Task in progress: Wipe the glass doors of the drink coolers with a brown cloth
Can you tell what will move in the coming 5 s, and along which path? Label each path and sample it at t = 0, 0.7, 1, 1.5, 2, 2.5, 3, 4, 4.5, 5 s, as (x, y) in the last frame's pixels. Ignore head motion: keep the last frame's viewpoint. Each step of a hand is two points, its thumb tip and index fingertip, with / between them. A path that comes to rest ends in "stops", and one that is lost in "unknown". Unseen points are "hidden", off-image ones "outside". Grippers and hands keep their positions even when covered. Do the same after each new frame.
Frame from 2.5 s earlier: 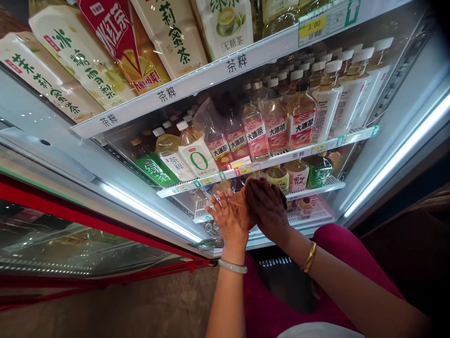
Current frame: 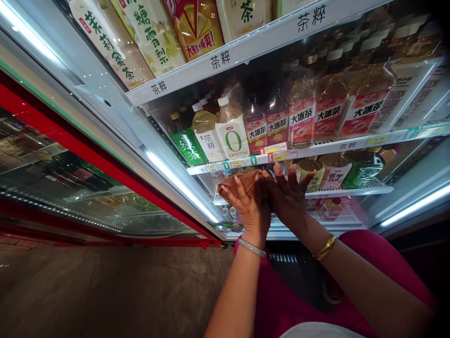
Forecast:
brown cloth: (245, 187) (224, 182) (244, 194) (239, 197) (242, 199) (243, 201) (250, 192) (261, 202) (270, 194) (279, 193)
left hand: (257, 194)/(255, 178) (231, 189)/(225, 173) (252, 198)/(251, 182) (245, 196)/(230, 183) (249, 197)/(236, 184) (246, 198)/(226, 190) (259, 196)/(255, 178) (268, 203)/(260, 186) (276, 200)/(279, 183) (281, 199)/(292, 182)
right hand: (270, 189)/(265, 174) (271, 188)/(264, 176) (271, 189)/(264, 176) (269, 188)/(263, 177) (270, 189)/(263, 176) (269, 190)/(263, 176) (269, 190)/(265, 176) (279, 191)/(270, 180) (295, 191)/(292, 178) (303, 191)/(302, 178)

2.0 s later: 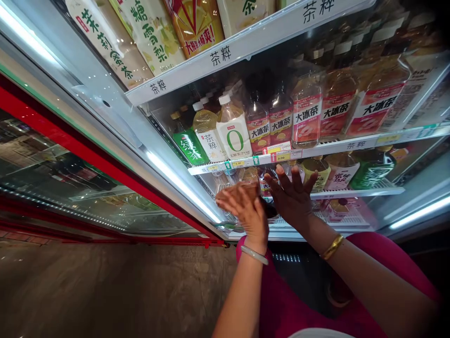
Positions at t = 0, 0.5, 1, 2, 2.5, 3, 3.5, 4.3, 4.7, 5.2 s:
brown cloth: (244, 199) (245, 202) (252, 192) (263, 202) (273, 195) (283, 194) (288, 187) (294, 175) (291, 170) (325, 175)
left hand: (251, 197)/(238, 184) (248, 198)/(227, 190) (261, 196)/(257, 178) (271, 203)/(263, 186) (279, 200)/(283, 184) (284, 199)/(297, 183) (288, 195)/(296, 177) (298, 189)/(319, 169) (297, 184)/(308, 164) (331, 188)/(348, 169)
right hand: (273, 190)/(266, 177) (272, 190)/(266, 176) (272, 190)/(268, 177) (283, 191)/(273, 180) (299, 191)/(297, 178) (308, 191)/(307, 178) (314, 191)/(306, 178) (322, 188)/(325, 171) (325, 189)/(328, 173) (343, 189)/(336, 176)

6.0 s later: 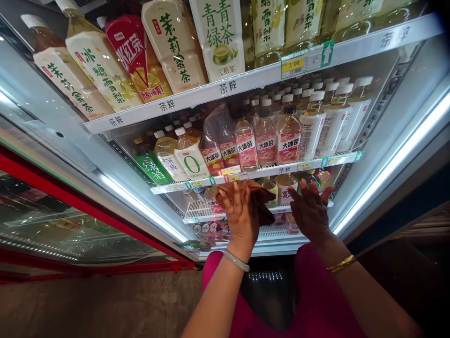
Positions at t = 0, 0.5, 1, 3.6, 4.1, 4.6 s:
brown cloth: (247, 197) (248, 197) (269, 198) (306, 199) (312, 201) (301, 207)
left hand: (253, 206)/(255, 190) (257, 204)/(256, 187) (271, 209)/(275, 191) (275, 207)/(274, 188) stops
right hand: (292, 203)/(291, 190) (292, 202)/(292, 191) (298, 205)/(292, 192) (301, 201)/(298, 186) (307, 204)/(305, 186) (299, 208)/(293, 196)

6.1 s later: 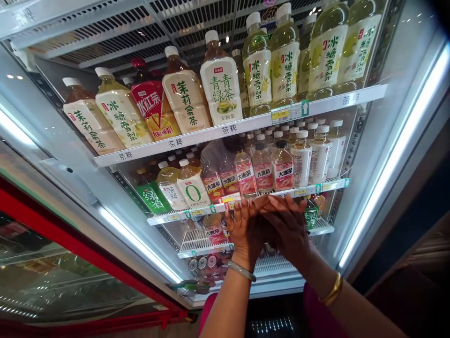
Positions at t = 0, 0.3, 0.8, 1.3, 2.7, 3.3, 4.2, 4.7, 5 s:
brown cloth: (271, 216) (295, 210) (282, 220) (273, 219) (284, 184) (270, 210) (268, 211) (269, 215) (289, 189)
left hand: (258, 218)/(252, 202) (257, 218)/(252, 201) (261, 218)/(253, 201) (260, 219)/(252, 202) (248, 197)/(245, 176) stops
right hand: (273, 225)/(263, 213) (290, 217)/(287, 201) (276, 222)/(271, 209) (270, 223)/(266, 209) (279, 192)/(273, 172) (263, 212)/(255, 196) (262, 213)/(252, 202) (263, 211)/(253, 202) (284, 191)/(283, 174)

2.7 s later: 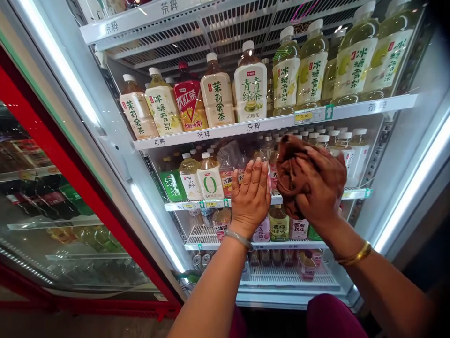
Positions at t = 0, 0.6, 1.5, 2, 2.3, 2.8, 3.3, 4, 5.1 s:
brown cloth: (304, 175) (287, 200) (285, 202) (285, 206) (309, 181) (297, 204) (290, 209) (285, 187) hidden
right hand: (297, 184)/(294, 161) (279, 202)/(273, 185) (278, 205)/(270, 191) (278, 202)/(271, 191) (302, 184)/(304, 165) (291, 199)/(291, 182) (285, 207)/(280, 191) (283, 187)/(276, 173) unknown

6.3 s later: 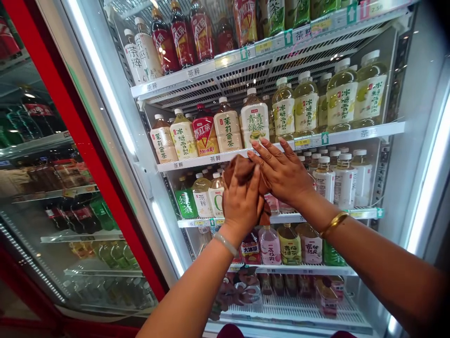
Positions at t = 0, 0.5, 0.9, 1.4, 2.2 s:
brown cloth: (245, 183) (244, 183) (224, 160) (222, 158) (243, 176)
left hand: (256, 188)/(257, 165) (258, 189)/(258, 165) (239, 167)/(232, 141) (239, 169)/(234, 143) (247, 188)/(250, 164)

